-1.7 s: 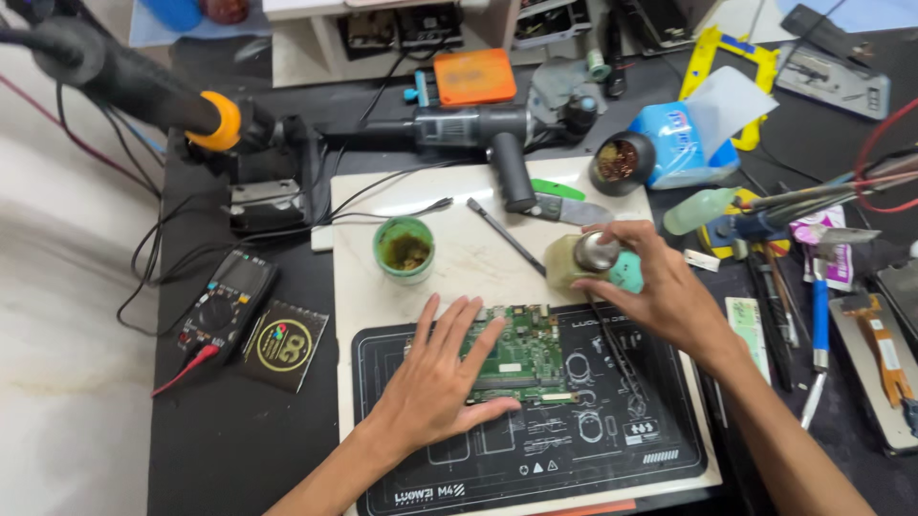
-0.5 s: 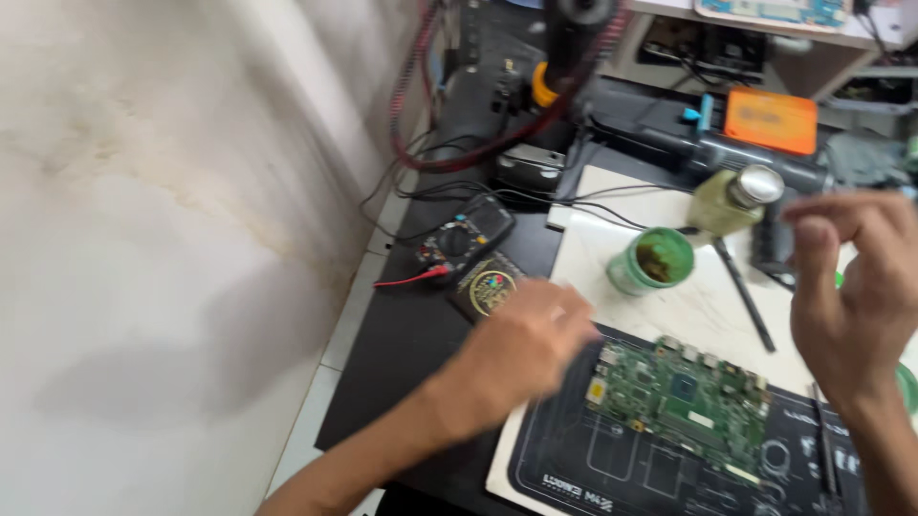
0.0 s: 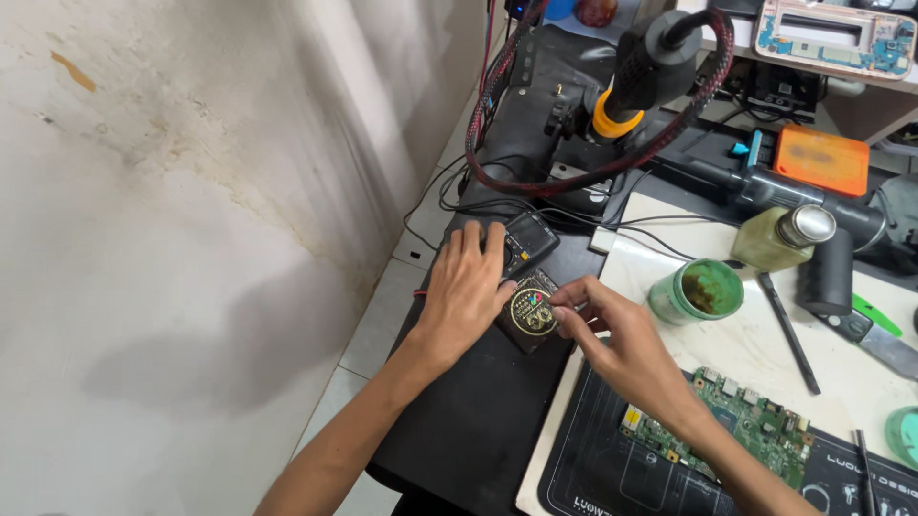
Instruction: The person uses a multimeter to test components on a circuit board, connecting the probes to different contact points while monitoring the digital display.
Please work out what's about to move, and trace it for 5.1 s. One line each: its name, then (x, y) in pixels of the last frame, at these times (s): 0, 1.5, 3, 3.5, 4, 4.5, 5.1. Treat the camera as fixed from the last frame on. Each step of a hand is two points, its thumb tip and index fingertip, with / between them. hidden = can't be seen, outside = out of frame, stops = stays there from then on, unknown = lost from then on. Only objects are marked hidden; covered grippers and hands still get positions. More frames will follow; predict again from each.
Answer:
black digital multimeter: (509, 251) (537, 273) (549, 290) stops
left hand: (511, 282)/(495, 235) (552, 284)/(537, 264) (551, 292)/(533, 290) (550, 294)/(532, 292) (555, 313)/(534, 293) (554, 296)/(540, 287) (552, 292)/(527, 283)
right hand: (556, 314)/(553, 304) (583, 282)/(572, 257) (573, 296)/(565, 292) (574, 296)/(567, 294) (575, 295)/(566, 292) (575, 293)/(562, 290) (569, 359)/(570, 312)

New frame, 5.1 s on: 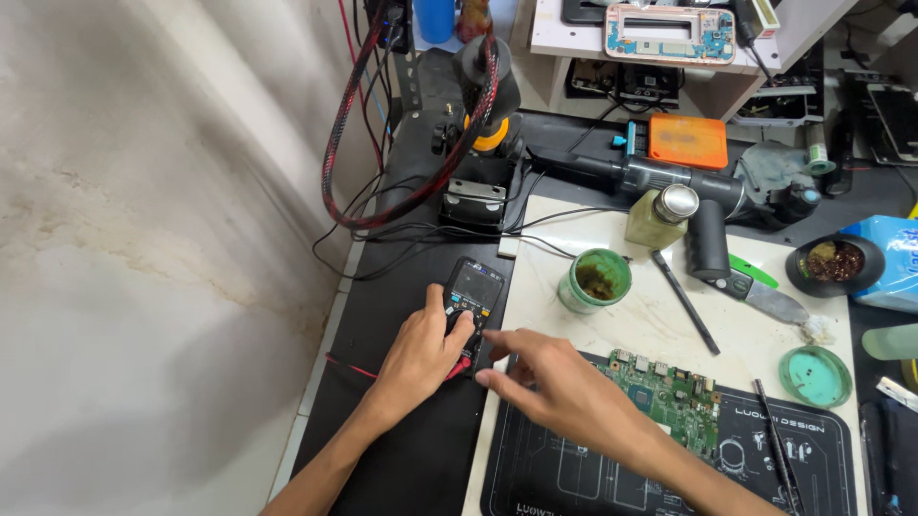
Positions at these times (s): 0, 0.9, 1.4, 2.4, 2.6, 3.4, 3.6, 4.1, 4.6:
black USB cable: (416, 236) (416, 236) (567, 214) (544, 224) (555, 216) (616, 217) (644, 203) (623, 186) (616, 234)
left hand: (468, 312)/(446, 306) (467, 306)/(447, 285) (470, 303)/(444, 286) (435, 196)/(437, 187) (425, 196)/(436, 186) (433, 222)/(436, 210) (448, 224)/(448, 218) (444, 252)/(452, 262) (379, 289)/(390, 303)
right hand: (482, 378)/(483, 329) (660, 268)/(642, 242) (652, 250)/(654, 230) (668, 259)/(658, 238) (690, 246)/(677, 222) (811, 217)/(796, 215) (893, 199)/(858, 211) (869, 213)/(850, 216) (850, 219)/(861, 205)

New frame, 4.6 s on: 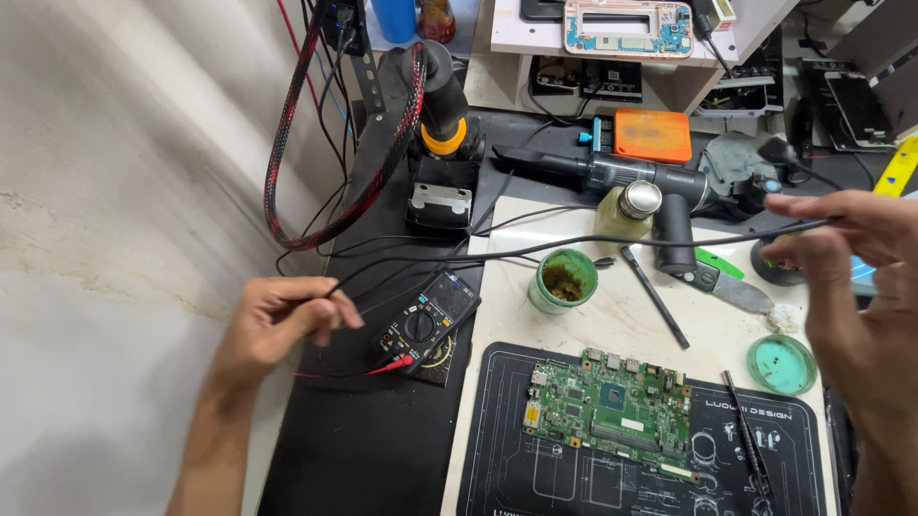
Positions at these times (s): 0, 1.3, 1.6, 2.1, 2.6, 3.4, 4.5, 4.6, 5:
black USB cable: (574, 242) (324, 278) (291, 245) (285, 251) (290, 242) (281, 277) (323, 263) (316, 266) (347, 270)
left hand: (335, 307)/(349, 320) (355, 152)/(362, 152) (354, 83)/(352, 96) (351, 67)/(353, 85) (348, 67)/(348, 72) (374, 224)/(372, 197) (311, 237)/(308, 230) (305, 237)/(301, 222) (360, 303)/(349, 297)
right hand: (800, 222)/(810, 207) (370, 342)/(394, 286) (382, 349)/(400, 282) (408, 370)/(422, 292) (427, 387)/(435, 319) (438, 379)/(437, 355) (453, 376)/(444, 350) (453, 375)/(447, 351) (442, 372)/(437, 348)

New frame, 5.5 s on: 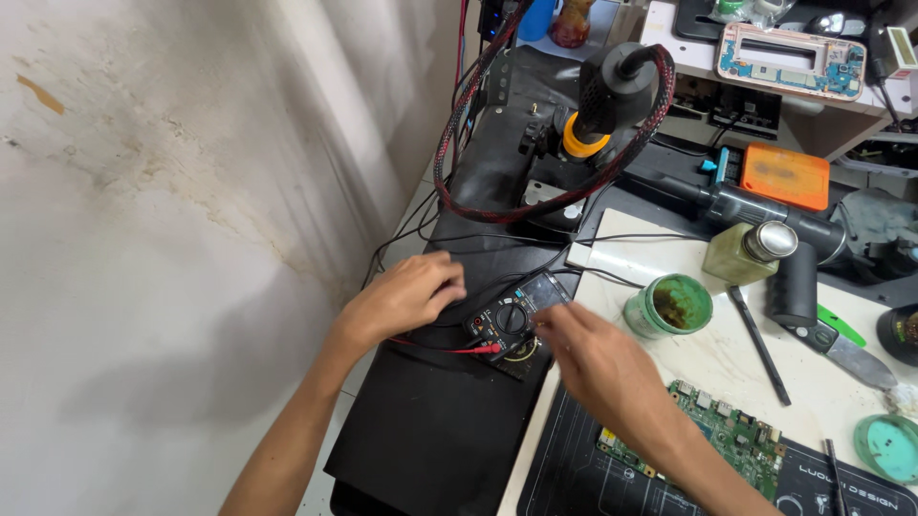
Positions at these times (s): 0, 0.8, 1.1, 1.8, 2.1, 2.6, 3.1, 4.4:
black USB cable: (473, 251) (481, 230) (491, 254) (498, 226) (494, 241) (488, 269) (513, 269) (630, 232)
left hand: (464, 292)/(454, 288) (468, 229)/(466, 218) (463, 252)/(468, 249) (462, 219)/(465, 212) (446, 226)/(456, 214) (444, 275)/(454, 266) (457, 277)/(466, 269) (619, 243)/(626, 237)
right hand: (544, 337)/(542, 322) (558, 320)/(560, 296) (560, 320)/(562, 297) (554, 273)/(538, 247) (560, 263)/(550, 249) (542, 305)/(526, 275) (572, 347)/(548, 322) (772, 266)/(828, 276)

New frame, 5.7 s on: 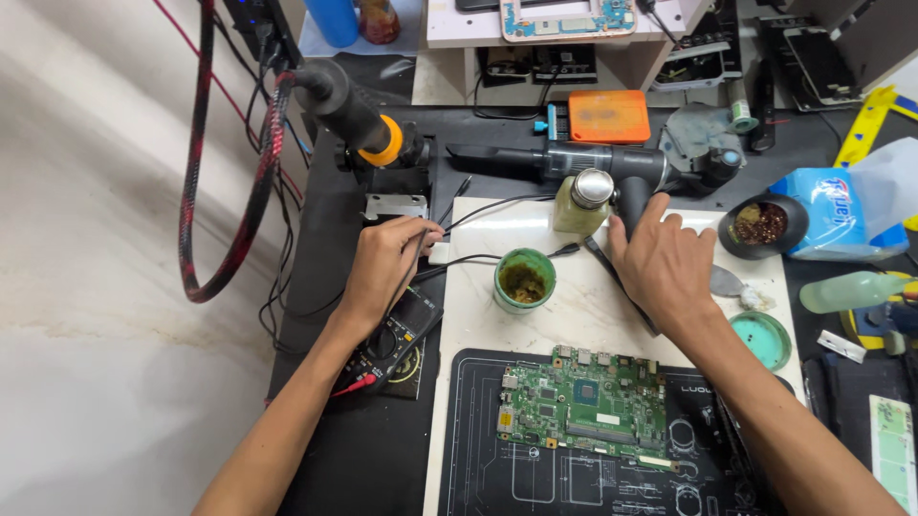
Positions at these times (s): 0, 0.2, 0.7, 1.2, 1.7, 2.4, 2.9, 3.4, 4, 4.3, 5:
black digital multimeter: (393, 335) (393, 335) (393, 335) (393, 335) (393, 335) (411, 330) (402, 371) (401, 378) (407, 379) (396, 361) (413, 359)
black USB cable: (423, 244) (418, 244) (399, 238) (341, 284) (408, 374) (422, 286) (448, 255) (434, 264) (434, 255) (411, 254) (320, 278)
red and black test probes with leads: (344, 390) (344, 390) (344, 390) (344, 390) (344, 390) (344, 390) (344, 390) (344, 390) (344, 390) (344, 390) (294, 430)
left hand: (433, 235)/(439, 231) (428, 233)/(434, 229) (424, 219)/(433, 212) (337, 296)/(347, 272) (333, 436)/(355, 426) (417, 365)/(388, 314) (410, 407)/(377, 345) (417, 412)/(374, 356) (421, 411)/(384, 351) (416, 407)/(373, 335) (227, 451)/(208, 452)
right hand: (612, 224)/(657, 216) (613, 222)/(658, 213) (610, 227)/(659, 216) (596, 289)/(621, 263) (448, 418)/(462, 414) (477, 314)/(472, 349) (455, 350)/(437, 343) (433, 362)/(428, 356) (430, 346)/(432, 344) (401, 376)/(401, 325) (423, 331)/(421, 302)

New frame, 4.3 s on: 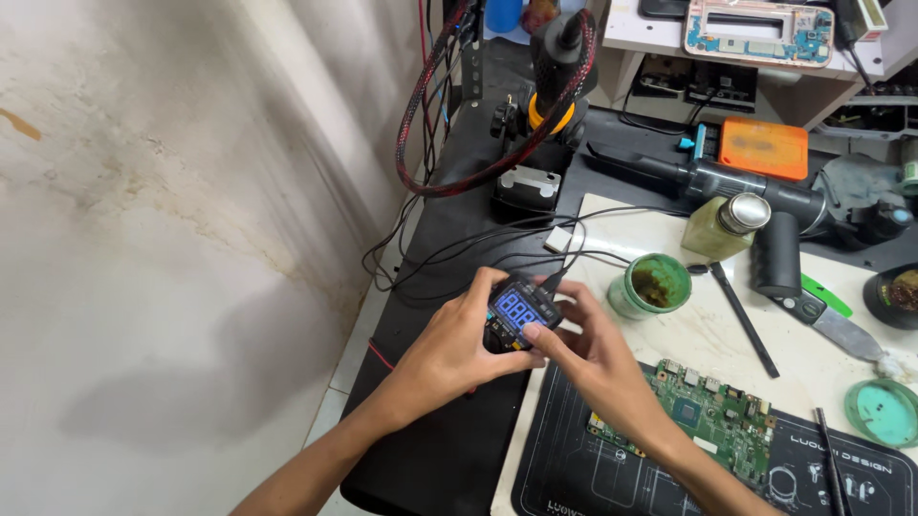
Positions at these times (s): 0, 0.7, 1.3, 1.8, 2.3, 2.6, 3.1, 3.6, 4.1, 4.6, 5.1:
black digital multimeter: (516, 318) (517, 325) (502, 331) stops
black USB cable: (559, 219) (450, 228) (450, 228) (450, 228) (450, 228) (450, 228) (450, 228) (450, 228) (450, 228) (450, 230) (485, 215)
red and black test probes with leads: (382, 357) (387, 362) (489, 421) (441, 400) (424, 363) (508, 380) (544, 411) (557, 391) (491, 403) (594, 398) (728, 442)
left hand: (540, 362)/(507, 287) (340, 361)/(322, 357) (479, 409)/(468, 396) (393, 325)/(399, 323) outside (475, 360)/(486, 328) (595, 484)/(609, 470) (384, 336)/(389, 321) (403, 320)/(410, 317) (501, 257)/(504, 251) (692, 469)/(718, 447)
right hand: (532, 329)/(533, 285) (541, 299)/(537, 274) (512, 330)/(519, 313) (510, 492)/(533, 497) (509, 389)/(486, 372) (586, 416)/(561, 405) (545, 436)/(547, 379) (546, 409)/(550, 391) (501, 442)/(499, 421) (597, 437)/(595, 416) (687, 486)/(717, 467)

